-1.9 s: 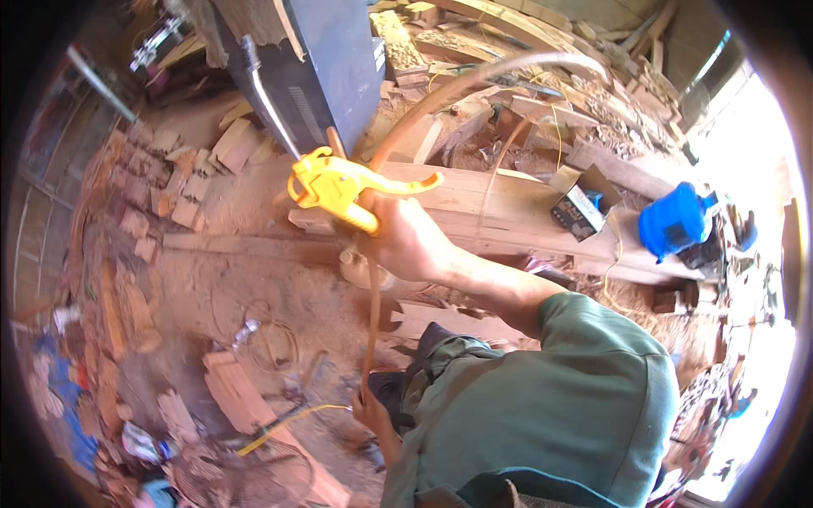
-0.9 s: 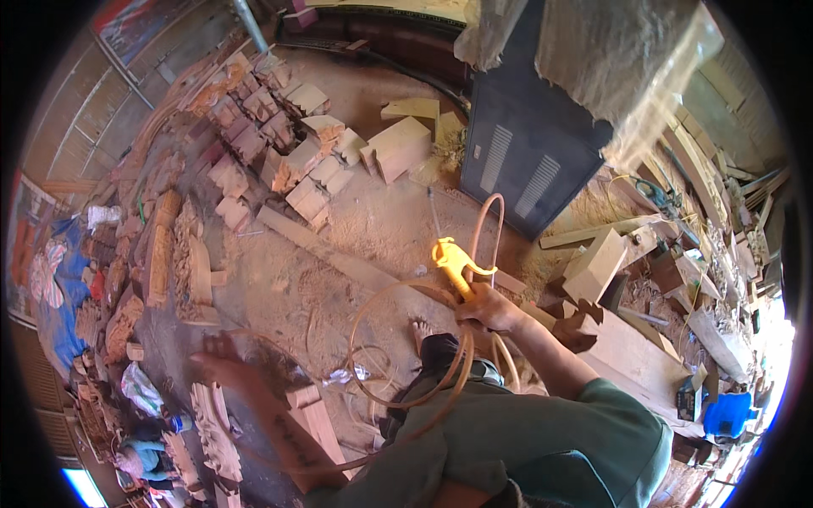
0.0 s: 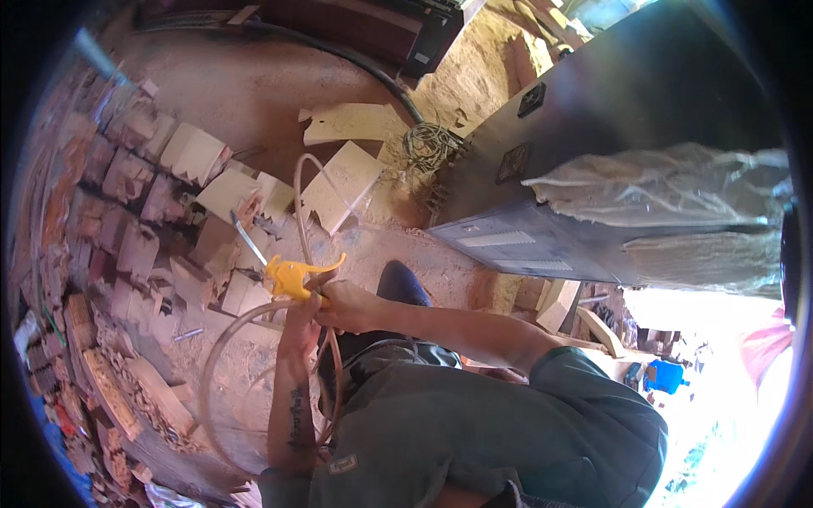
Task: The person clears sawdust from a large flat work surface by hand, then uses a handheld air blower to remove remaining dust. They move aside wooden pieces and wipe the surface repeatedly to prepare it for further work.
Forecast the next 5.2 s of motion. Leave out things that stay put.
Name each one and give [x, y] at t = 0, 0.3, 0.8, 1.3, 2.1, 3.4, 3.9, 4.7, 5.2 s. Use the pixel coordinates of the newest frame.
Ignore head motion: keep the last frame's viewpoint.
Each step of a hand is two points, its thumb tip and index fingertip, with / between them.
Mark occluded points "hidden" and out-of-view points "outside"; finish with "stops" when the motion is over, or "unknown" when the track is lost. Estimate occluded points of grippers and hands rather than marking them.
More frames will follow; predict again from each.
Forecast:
yellow air blow gun: [292, 277] [276, 168] outside outside outside outside outside outside outside
translucent air hose: [311, 298] [265, 199] outside outside outside outside outside outside outside
left hand: [314, 292]/[325, 280] [282, 188]/[283, 181] outside outside outside outside outside stops
right hand: [315, 315]/[309, 293] [297, 185]/[312, 173] outside outside outside outside outside outside outside

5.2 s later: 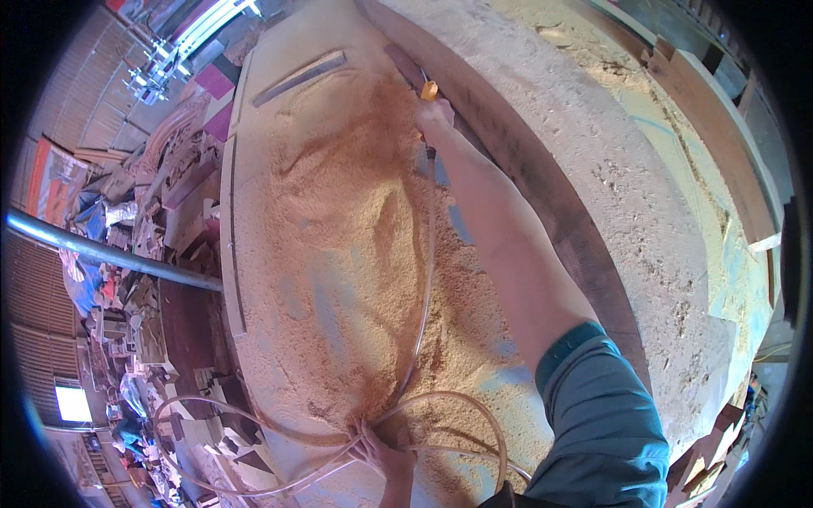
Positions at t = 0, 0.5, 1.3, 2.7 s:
yellow air blow gun: [429, 94] [515, 298] [560, 468] [722, 363]
translucent air hose: [381, 417] [401, 396] [387, 392] [457, 401]
left hand: [406, 428]/[361, 421] [403, 416]/[362, 409] [380, 414]/[353, 401] [398, 486]/[388, 476]
right hand: [419, 103]/[426, 110] [502, 303]/[491, 313] [549, 468]/[534, 476] [709, 363]/[707, 365]

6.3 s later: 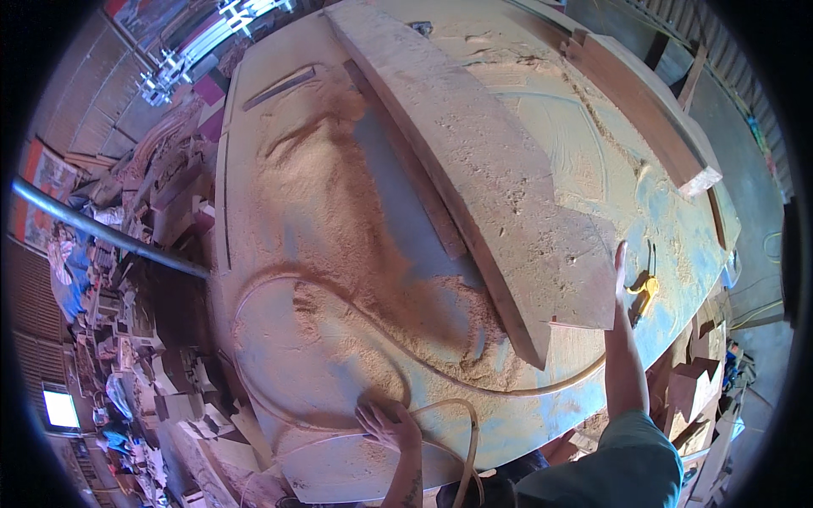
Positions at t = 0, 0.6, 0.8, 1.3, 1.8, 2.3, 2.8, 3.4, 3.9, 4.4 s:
yellow air blow gun: [649, 290] [649, 290] [649, 290] [649, 290] [657, 289] [756, 282] [651, 336] [698, 346] [697, 292] [681, 238]
translucent air hose: [362, 317] [400, 341] [373, 330] [397, 341] [404, 353] [547, 396] [471, 447] [554, 385] [553, 293] [555, 223]
left hand: [400, 403]/[371, 400] [393, 392]/[367, 388] [352, 404]/[333, 395] [405, 432]/[385, 421] [569, 439]/[546, 434] [624, 410]/[610, 394] [673, 418]/[680, 410] [594, 305]/[586, 294] [506, 213]/[497, 198] [528, 152]/[508, 142]
right hand: [633, 255]/[611, 250] [621, 399]/[614, 397] [609, 426]/[605, 422] [633, 418]/[626, 420] [617, 298]/[622, 299] [727, 272]/[708, 265] [611, 315]/[599, 335] [675, 339]/[665, 354] [680, 282]/[673, 293] [673, 234]/[666, 247]

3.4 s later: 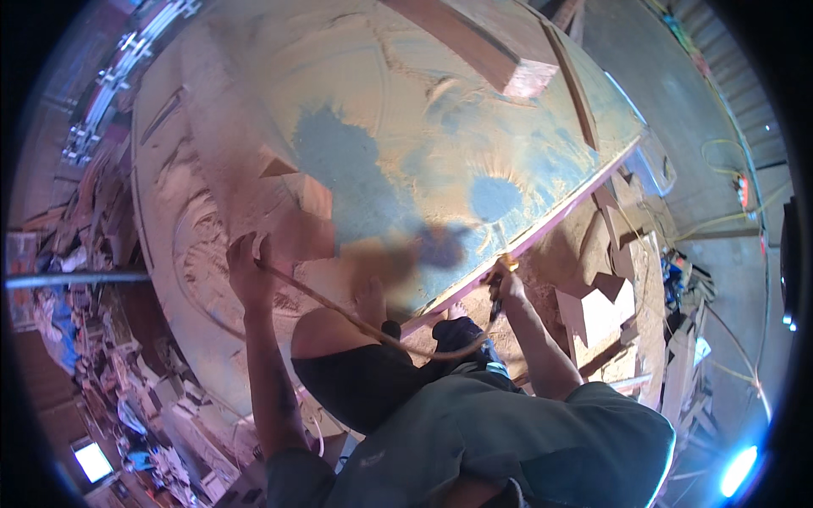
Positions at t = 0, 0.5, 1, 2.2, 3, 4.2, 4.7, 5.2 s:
yellow air blow gun: [504, 267] [517, 203] [485, 147] [438, 23] [438, 23] [222, 86] [224, 114] [222, 189]
translucent air hose: [324, 302] [310, 229] [291, 178] [327, 144] [327, 144] [222, 222] [210, 221] [190, 245]
long thin wooden stick: [572, 83] [572, 83] [572, 83] [572, 83] [600, 68] [391, 98] [360, 54] [347, 7]
left hand: [265, 242]/[255, 235] [245, 188]/[237, 180] [253, 139]/[242, 137] [226, 191]/[213, 184] [373, 120]/[358, 108] [232, 165]/[227, 171] [243, 173]/[236, 182] [244, 222]/[236, 234]
right hand: [500, 257]/[488, 273] [512, 194]/[503, 206] [490, 143]/[482, 160] [540, 83]/[545, 75] [608, 113]/[616, 122] [432, 93]/[435, 94] [401, 55]/[404, 49] [360, 14]/[365, 8]

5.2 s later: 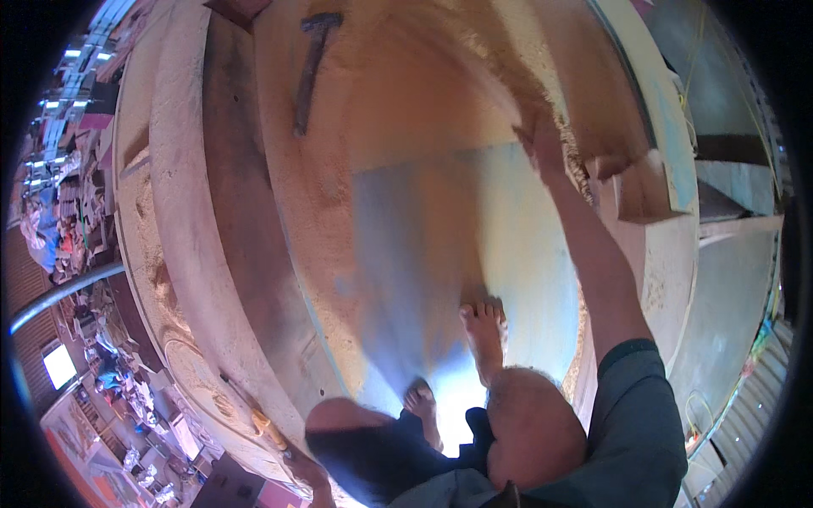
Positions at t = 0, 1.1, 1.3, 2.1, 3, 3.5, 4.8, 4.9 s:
translucent air hose: [216, 400] [188, 376] stops
long thin wooden stick: [502, 89] [417, 275] [442, 320] [386, 208] [348, 42] [338, 70] [322, 16] [321, 17]
dark hammer: [310, 69] [310, 94] [287, 111] [165, 241] [215, 368] hidden hidden hidden
left hand: [293, 452]/[284, 453] [318, 104]/[303, 104] [316, 88]/[307, 89] [210, 319]/[209, 325] [237, 405]/[239, 414] [204, 289]/[183, 282] [239, 221]/[205, 196] [239, 222]/[205, 196]
right hand: [517, 126]/[531, 112] [512, 318]/[523, 305] [514, 330]/[518, 314] [475, 246]/[488, 233] [410, 65]/[430, 60] [385, 98]/[408, 94] [335, 34]/[357, 32] [332, 30]/[354, 28]

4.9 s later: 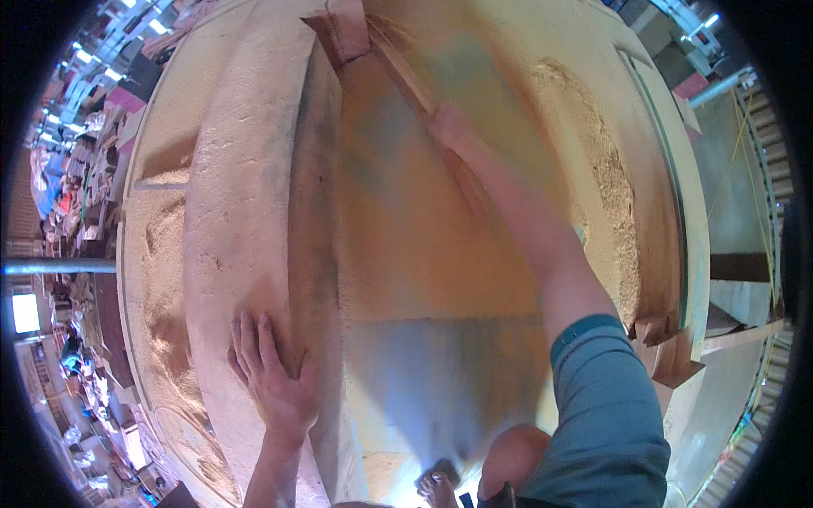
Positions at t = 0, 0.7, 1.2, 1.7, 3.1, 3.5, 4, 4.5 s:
translucent air hose: [171, 438] hidden hidden hidden [246, 506] [237, 480] outside outside
long thin wooden stick: [423, 104] [594, 143] [500, 169] [605, 148] [553, 294] stops
left hand: [303, 357]/[261, 318] [301, 346]/[247, 307] [285, 341]/[240, 301] [291, 336]/[255, 295] [299, 491]/[288, 484] outside outside outside
right hand: [421, 119]/[440, 121] [577, 140]/[589, 145] [526, 203]/[538, 205] [605, 167]/[618, 173] [610, 413]/[632, 385] outside outside outside

